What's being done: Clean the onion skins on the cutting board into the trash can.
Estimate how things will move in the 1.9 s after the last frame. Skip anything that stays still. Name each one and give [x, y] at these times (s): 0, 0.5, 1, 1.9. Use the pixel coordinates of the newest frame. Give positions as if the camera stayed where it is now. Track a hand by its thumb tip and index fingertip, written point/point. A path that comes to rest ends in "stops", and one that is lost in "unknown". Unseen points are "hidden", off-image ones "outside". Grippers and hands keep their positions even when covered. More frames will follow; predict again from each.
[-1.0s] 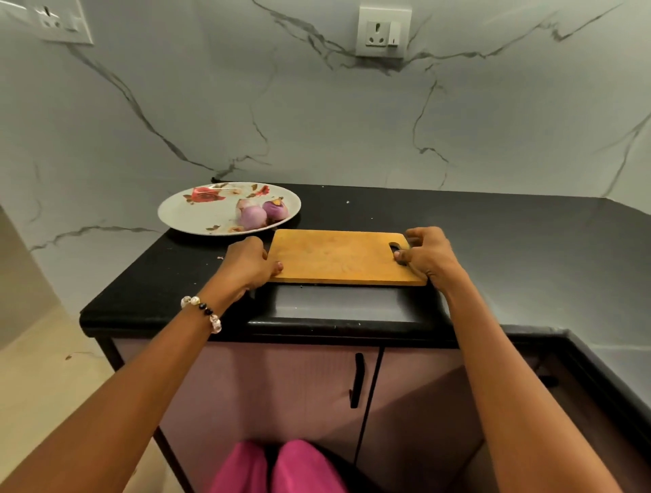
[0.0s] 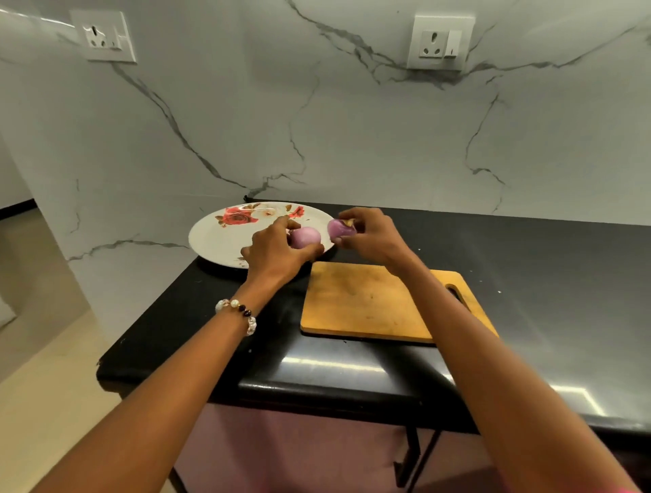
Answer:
light purple onion: [304, 238] [358, 283] [363, 280] [363, 280]
dark purple onion with dry skin: [341, 230] [401, 293] [394, 294] [394, 294]
small pale pink onion: [283, 239] [283, 239] [283, 239] [391, 255]
left hand: [323, 243]/[297, 225] [381, 301]/[358, 267] [269, 235]/[264, 225] [294, 244]/[298, 238]
right hand: [335, 242]/[340, 218] [394, 317]/[399, 272] [297, 228]/[302, 209] [389, 262]/[383, 241]

